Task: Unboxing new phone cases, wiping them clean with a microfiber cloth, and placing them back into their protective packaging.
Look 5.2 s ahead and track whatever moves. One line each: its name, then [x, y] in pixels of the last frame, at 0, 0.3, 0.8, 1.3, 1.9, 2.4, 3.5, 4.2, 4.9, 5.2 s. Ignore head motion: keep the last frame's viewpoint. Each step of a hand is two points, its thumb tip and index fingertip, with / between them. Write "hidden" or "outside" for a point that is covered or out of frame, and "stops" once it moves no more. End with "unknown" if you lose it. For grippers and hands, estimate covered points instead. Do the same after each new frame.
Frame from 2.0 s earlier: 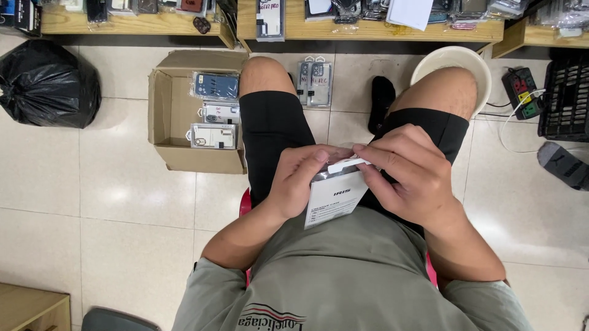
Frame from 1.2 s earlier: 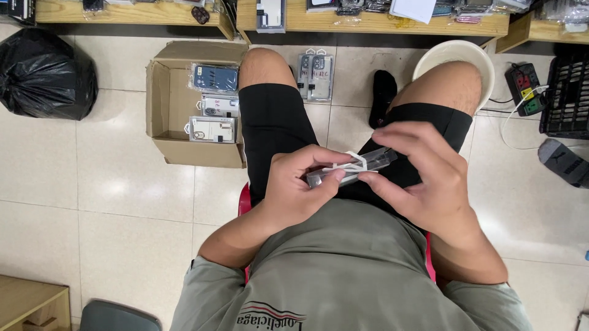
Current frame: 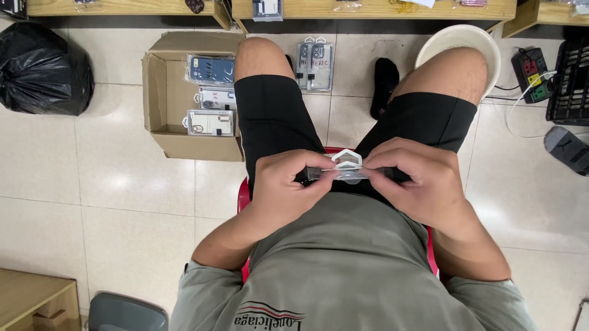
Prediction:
packaged green-rimmed clear phone case: [350, 175] [343, 159] [346, 163] [340, 164] [338, 169] [338, 166] [339, 167] [340, 169] [338, 167] [338, 163]
left hand: [334, 166]/[335, 163] [334, 167]/[340, 172] [334, 167]/[334, 167] [326, 140]/[305, 117] [326, 145]/[314, 129] [327, 143]/[334, 136] [328, 143]/[345, 136] [324, 143]/[322, 135] [327, 136]/[324, 123] [332, 131]/[329, 119]
right hand: [367, 163]/[364, 168] [373, 160]/[369, 174] [376, 161]/[374, 172] [385, 138]/[404, 114] [374, 144]/[386, 135] [370, 140]/[377, 128] [376, 133]/[372, 133] [373, 135]/[380, 130] [364, 138]/[366, 132] [364, 131]/[374, 126]

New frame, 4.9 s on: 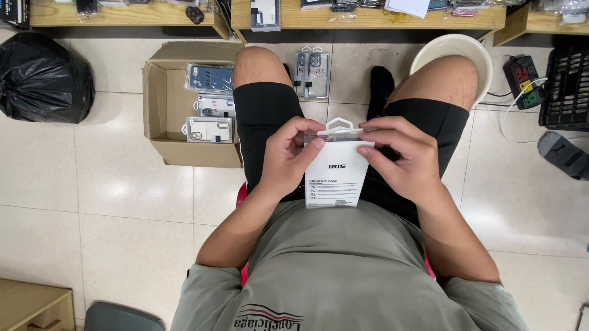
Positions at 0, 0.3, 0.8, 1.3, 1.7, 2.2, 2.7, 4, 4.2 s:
packaged green-rimmed clear phone case: [335, 171] [335, 168] [336, 168] [335, 166] [335, 167] [336, 178] [335, 184] [336, 96] [324, 75]
left hand: [324, 141]/[321, 129] [329, 136]/[326, 124] [327, 138]/[322, 123] [320, 129]/[323, 114] [309, 115]/[346, 113] [314, 132]/[351, 121] [319, 145]/[350, 128] [315, 84]/[323, 68] [299, 67]/[305, 50]
right hand: [360, 143]/[361, 137] [360, 136]/[369, 131] [351, 134]/[353, 125] [344, 133]/[344, 130] [344, 133]/[344, 132] [350, 137]/[349, 129] [354, 138]/[351, 143] [362, 109]/[345, 95] [348, 101]/[339, 93]

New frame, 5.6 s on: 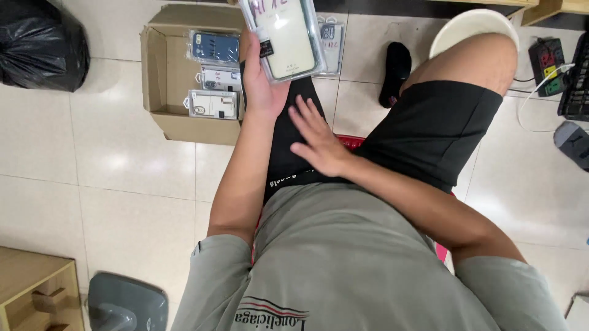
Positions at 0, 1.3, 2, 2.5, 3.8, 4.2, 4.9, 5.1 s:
packaged green-rimmed clear phone case: [283, 28] outside outside outside outside outside outside outside
left hand: [252, 30]/[266, 5] outside outside outside outside outside outside [312, 24]/[305, 9]
right hand: [300, 130]/[304, 96] [481, 13]/[461, 17] [383, 63]/[381, 63] [393, 68]/[392, 64] [455, 10]/[447, 20] [500, 18]/[489, 25] [399, 10]/[404, 16] [360, 17]/[368, 17]

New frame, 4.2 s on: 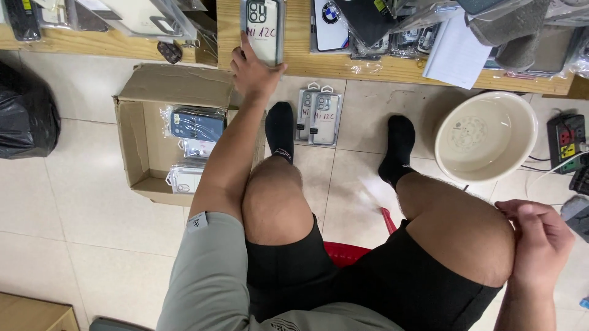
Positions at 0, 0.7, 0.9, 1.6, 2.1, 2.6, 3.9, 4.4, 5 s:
packaged green-rimmed clear phone case: [262, 30] [262, 53] stops
packaged blue-rimmed clear phone case: [325, 119] [325, 119] [325, 119] [326, 114] [325, 112] [351, 120] [363, 141] [358, 132] [328, 152]
gray microfiber cloth: [512, 29] [512, 29] [512, 29] [512, 29] [512, 29] [512, 29] [512, 16] [529, 28] [482, 141]
left hand: [290, 63]/[242, 32] [287, 152]/[291, 143] [301, 222]/[293, 196] [307, 218]/[289, 205] [299, 216]/[285, 202] [291, 188]/[245, 139] [311, 94]/[406, 66] [306, 86]/[395, 55] [271, 106]/[379, 65]
right hand: [524, 209]/[510, 209] [405, 177]/[411, 168] [360, 137]/[369, 127] [317, 130]/[341, 123] [326, 122]/[337, 117] [377, 132]/[376, 114] outside [551, 22]/[546, 10] [513, 120]/[519, 114]

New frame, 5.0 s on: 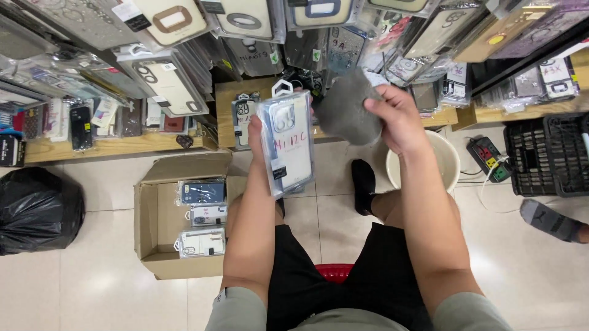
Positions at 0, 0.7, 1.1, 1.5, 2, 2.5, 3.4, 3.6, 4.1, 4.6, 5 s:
packaged blue-rimmed clear phone case: [287, 144] [283, 140] [286, 142] [311, 155] [315, 146] [282, 125] [317, 149] [304, 132] [276, 124] [269, 123] [325, 154]
gray microfiber cloth: [350, 109] [335, 118] [336, 125] [317, 119] [314, 126] [298, 167] [319, 133] [305, 152] [295, 174] [348, 145] [356, 116]
left hand: [250, 112]/[300, 93] [234, 116]/[292, 91] [243, 114]/[289, 94] [293, 117]/[319, 112] [287, 114]/[316, 107] [240, 105]/[286, 87] [278, 117]/[311, 102] [264, 111]/[307, 100] [232, 107]/[278, 87] [232, 97]/[267, 84] [308, 118]/[319, 116]
right hand: [366, 102]/[367, 99] [376, 101]/[329, 102] [350, 112]/[338, 115] [317, 158]/[315, 111] [309, 170]/[289, 135] [308, 210]/[273, 180] [304, 174]/[299, 133] [296, 191]/[282, 153] [295, 206]/[270, 180] [363, 138]/[360, 130] [365, 154]/[350, 109]

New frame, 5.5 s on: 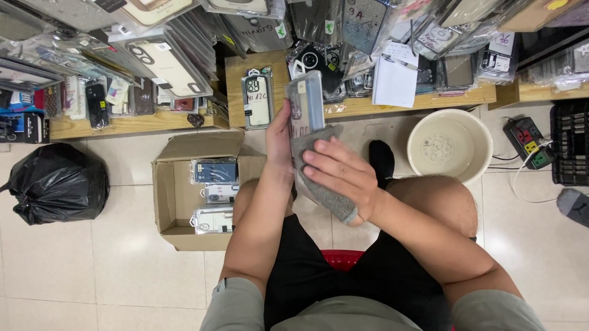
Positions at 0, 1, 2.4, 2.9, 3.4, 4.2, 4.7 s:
packaged blue-rimmed clear phone case: [308, 124] [314, 128] [337, 142] [335, 140] [279, 106] [327, 130] [303, 115]
gray microfiber cloth: [324, 173] [343, 121] [347, 103] [340, 117] [303, 168] [331, 123] [311, 150]
left hand: [281, 99]/[308, 100] [284, 95]/[300, 89] [317, 122]/[347, 120] [308, 116]/[336, 109] [246, 99]/[276, 72] [324, 124]/[322, 82] [297, 104]/[290, 78]
right hand: [333, 205]/[303, 173] [349, 145]/[331, 110] [335, 146]/[335, 92] [323, 157]/[314, 118] [297, 199]/[277, 176] [324, 152]/[315, 117] [319, 183]/[296, 148]

